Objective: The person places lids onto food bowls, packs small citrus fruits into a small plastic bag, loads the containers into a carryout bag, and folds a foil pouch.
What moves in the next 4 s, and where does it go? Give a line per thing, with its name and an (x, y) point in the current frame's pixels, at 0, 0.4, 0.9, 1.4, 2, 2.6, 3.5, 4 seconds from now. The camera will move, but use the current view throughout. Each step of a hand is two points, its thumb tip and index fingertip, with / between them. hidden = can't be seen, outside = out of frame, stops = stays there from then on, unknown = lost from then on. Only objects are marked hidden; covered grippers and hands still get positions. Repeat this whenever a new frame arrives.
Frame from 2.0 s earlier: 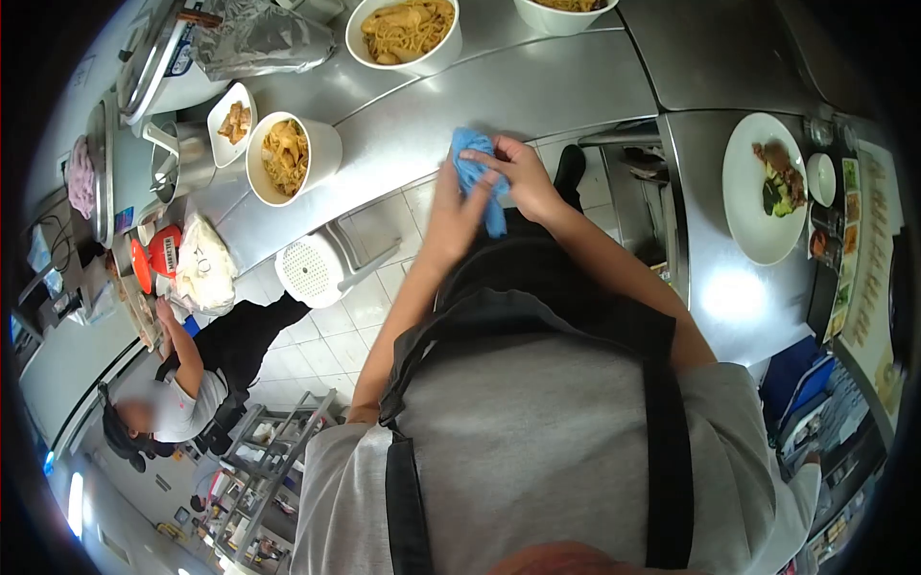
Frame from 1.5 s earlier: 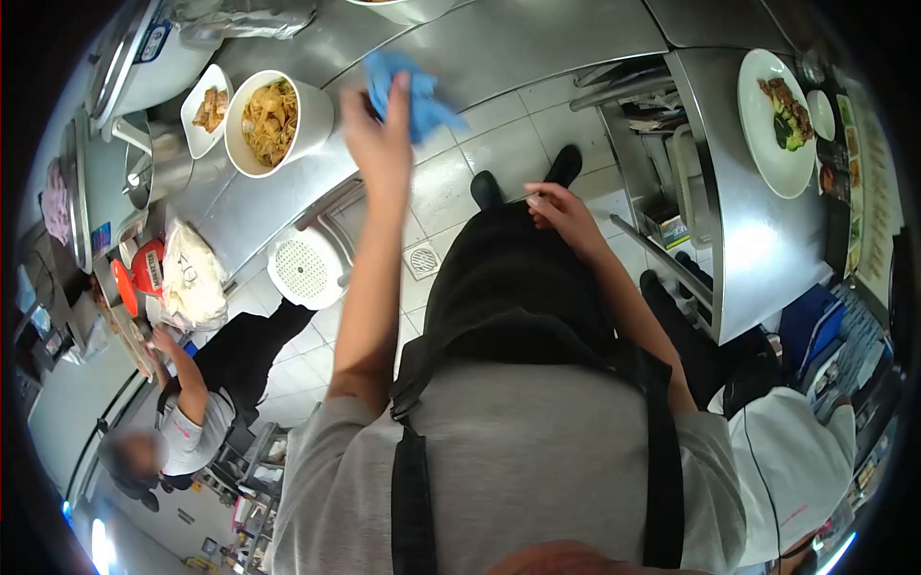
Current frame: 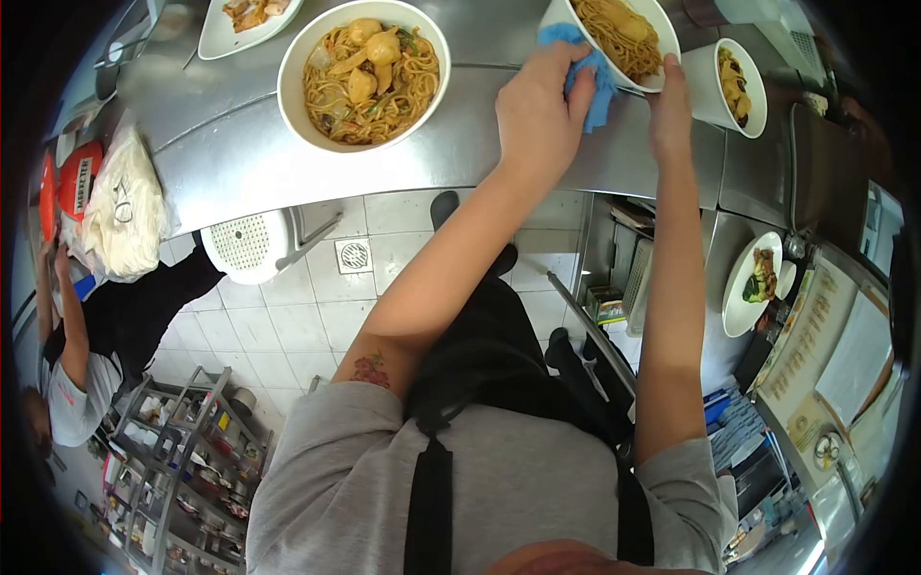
blue cleaning cloth: (587, 75) (551, 139) (522, 99) stops
white paper noodle bowl: (612, 37) (570, 19) stops
clear round plastic lid: hidden hidden hidden hidden (595, 288) (723, 74) (737, 76) (746, 94)
clear round plastic lid: hidden hidden hidden hidden (613, 301) (761, 210) (778, 148) (825, 180)
left hand: (586, 75)/(579, 60) (572, 117)/(565, 125) (594, 212)/(595, 182) (565, 324)/(577, 311) (606, 279)/(597, 250) (730, 93)/(718, 107) (737, 64)/(717, 41) (782, 71)/(752, 53)
right hand: (674, 60)/(653, 52) (580, 155)/(600, 134) (637, 300)/(639, 300) (663, 288)/(660, 295) (628, 289)/(617, 282) (776, 109)/(768, 99) (765, 110)/(774, 86) (799, 152)/(796, 117)

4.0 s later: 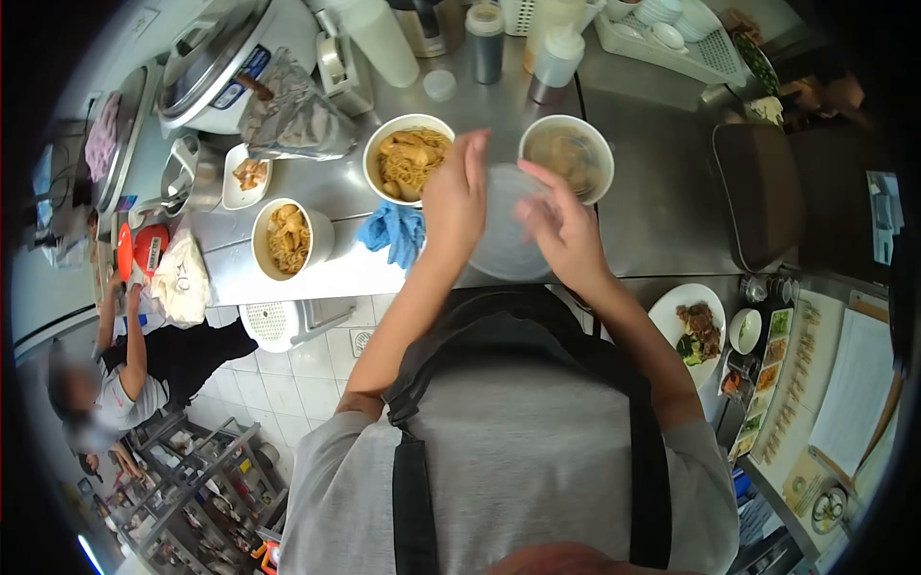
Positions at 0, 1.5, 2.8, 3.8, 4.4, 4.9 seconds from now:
white paper noodle bowl: (407, 161) (417, 157) hidden (441, 141) stops
clear round plastic lid: (507, 223) (413, 157) hidden (438, 138) stops
silver foil pouch: (292, 115) (292, 115) (292, 115) (292, 115) (292, 115) (245, 131)
left hand: (476, 144)/(475, 140) (370, 154)/(357, 140) (388, 396)/(403, 386) (256, 220)/(258, 212) (216, 258)/(221, 246) (118, 444)/(135, 448)
right hand: (528, 204)/(522, 171) (439, 158)/(434, 130) (644, 380)/(645, 383) (282, 239)/(269, 217) (291, 213)/(315, 164) (289, 167)/(293, 131)

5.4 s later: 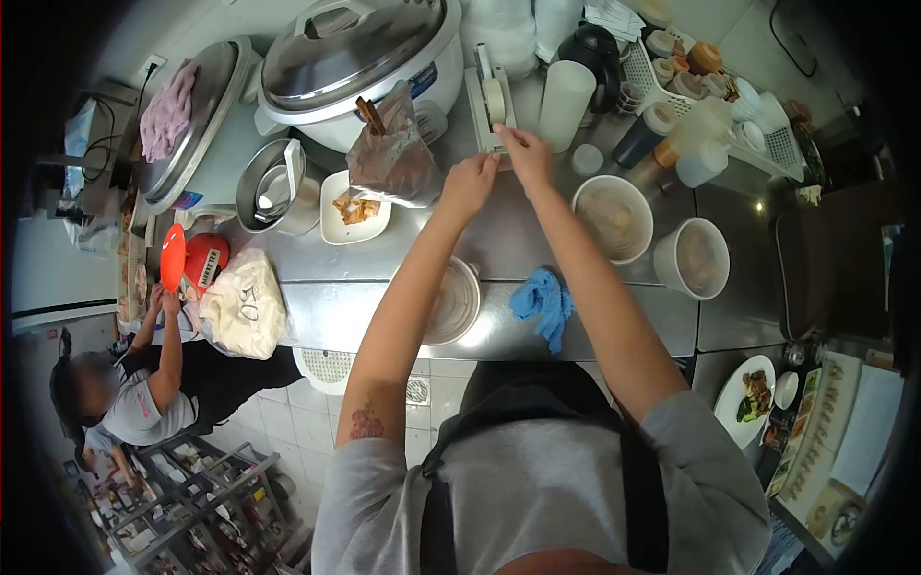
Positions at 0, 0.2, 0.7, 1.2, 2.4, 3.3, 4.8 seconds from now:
strip of clear tape: hidden hidden hidden hidden (516, 209) (504, 244) (423, 269)
left hand: (494, 157)/(495, 164) (482, 146)/(497, 158) (489, 150)/(498, 163) (487, 149)/(500, 158) (509, 145)/(502, 159) (525, 215)/(523, 205) (359, 256)/(365, 252)
right hand: (502, 132)/(512, 131) (501, 149)/(501, 151) (516, 137)/(524, 137) (500, 139)/(500, 139) (530, 257)/(523, 253) (529, 248)/(519, 255) (503, 294)/(504, 305)

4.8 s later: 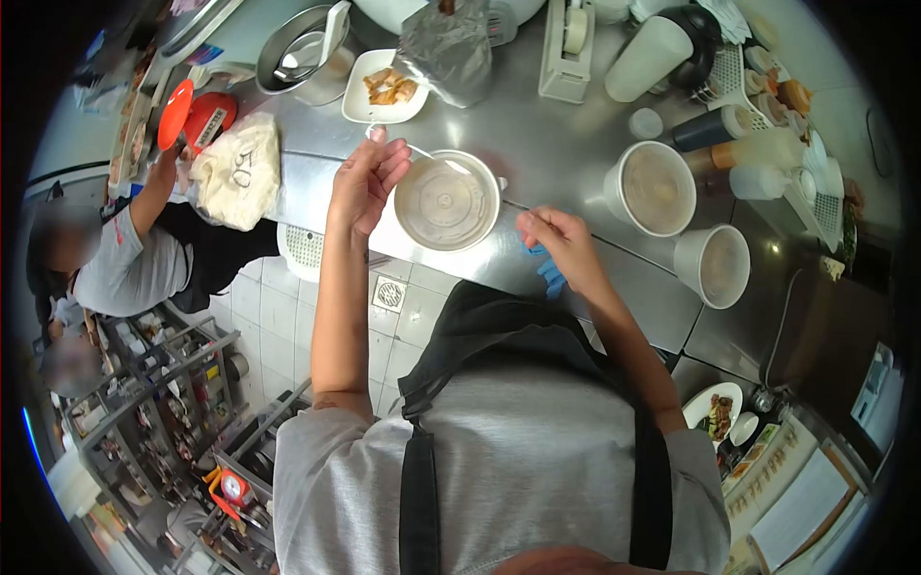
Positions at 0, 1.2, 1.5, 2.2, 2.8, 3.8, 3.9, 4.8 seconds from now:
white paper noodle bowl: (652, 188) (652, 188) (652, 188) (652, 188) (652, 188) (617, 171) (616, 171) (625, 176)
white paper noodle bowl: (448, 200) (458, 196) (471, 188) (484, 194) stops
clear round plastic lid: (658, 187) (658, 187) (658, 187) (658, 187) (658, 187) (617, 170) (616, 170) (628, 175)
clear round plastic lid: (658, 187) (658, 187) (658, 187) (658, 187) (658, 187) (617, 170) (616, 170) (628, 175)
clear round plastic lid: (448, 200) (458, 197) (471, 189) (488, 194) stops
strip of clear tape: (449, 167) (458, 185) (464, 176) hidden hidden hidden hidden hidden
strip of clear tape: hidden hidden hidden (572, 109) (640, 146) (620, 165) (618, 166) hidden
left hand: (381, 133)/(388, 132) (410, 180)/(427, 170) (414, 155)/(434, 148) (561, 59)/(563, 83) (574, 62)/(577, 75) (584, 148)/(560, 135) (592, 152)/(566, 132) (568, 69)/(571, 85)
right hand: (527, 220)/(524, 233) (509, 201)/(515, 172) (548, 152)/(569, 132) (564, 143)/(586, 132) (681, 214)/(680, 210) (657, 164)/(650, 157) (650, 169)/(646, 160) (577, 61)/(588, 58)

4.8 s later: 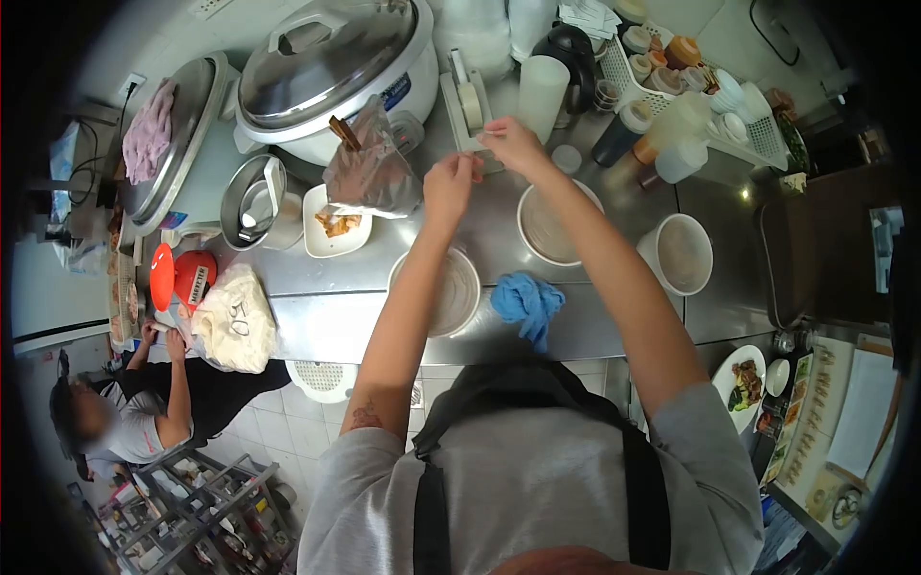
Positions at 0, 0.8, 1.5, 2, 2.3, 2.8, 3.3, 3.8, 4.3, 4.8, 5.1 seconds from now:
blue cleaning cloth: (527, 303) (527, 303) (527, 303) (527, 303) (527, 303) (533, 296) (508, 301) (514, 306) stops
white paper noodle bowl: (678, 254) (678, 254) (678, 254) (664, 247) (679, 252) (669, 234) stops
strip of clear tape: (476, 126) (503, 220) (690, 237) (665, 241) (678, 249) hidden hidden hidden hidden hidden hidden
left hand: (471, 154)/(481, 164) (484, 159)/(470, 162) (661, 211)/(642, 197) (649, 226)/(639, 214) (637, 240)/(636, 231) (531, 314)/(528, 300) (572, 27)/(560, 14) outside (424, 50)/(418, 43) (438, 413)/(429, 406) (433, 409)/(421, 410)
right hand: (480, 138)/(489, 128) (538, 281)/(545, 274) (721, 262)/(712, 276) (690, 251)/(685, 249) (716, 275)/(702, 261) (599, 317)/(590, 302) (545, 307)/(534, 286) (770, 239)/(765, 230) (790, 217)/(783, 207) (817, 135)/(813, 124) unknown

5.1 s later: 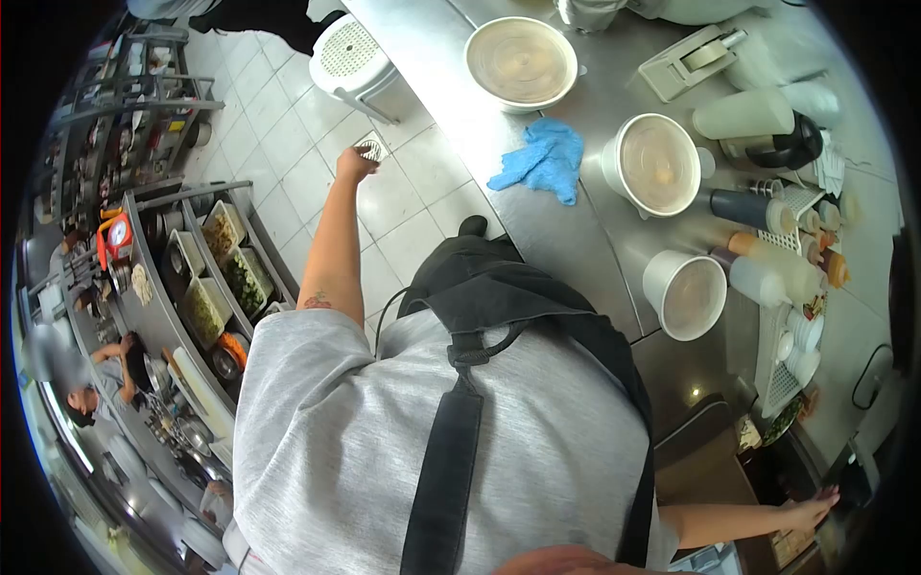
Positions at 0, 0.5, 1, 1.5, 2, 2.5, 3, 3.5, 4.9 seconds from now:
white printed order ticket: hidden hidden hidden hidden hidden (843, 115) (142, 160) (98, 318) hidden
left hand: (378, 160)/(369, 153) (340, 150)/(342, 154) (387, 57)/(398, 66) (721, 215)/(731, 212) (818, 461)/(821, 417) (831, 185)/(822, 155) (158, 186)/(153, 163) (124, 312)/(106, 331) (219, 295)/(222, 299)
right hand: (838, 493)/(833, 488) (823, 478)/(829, 470) unknown

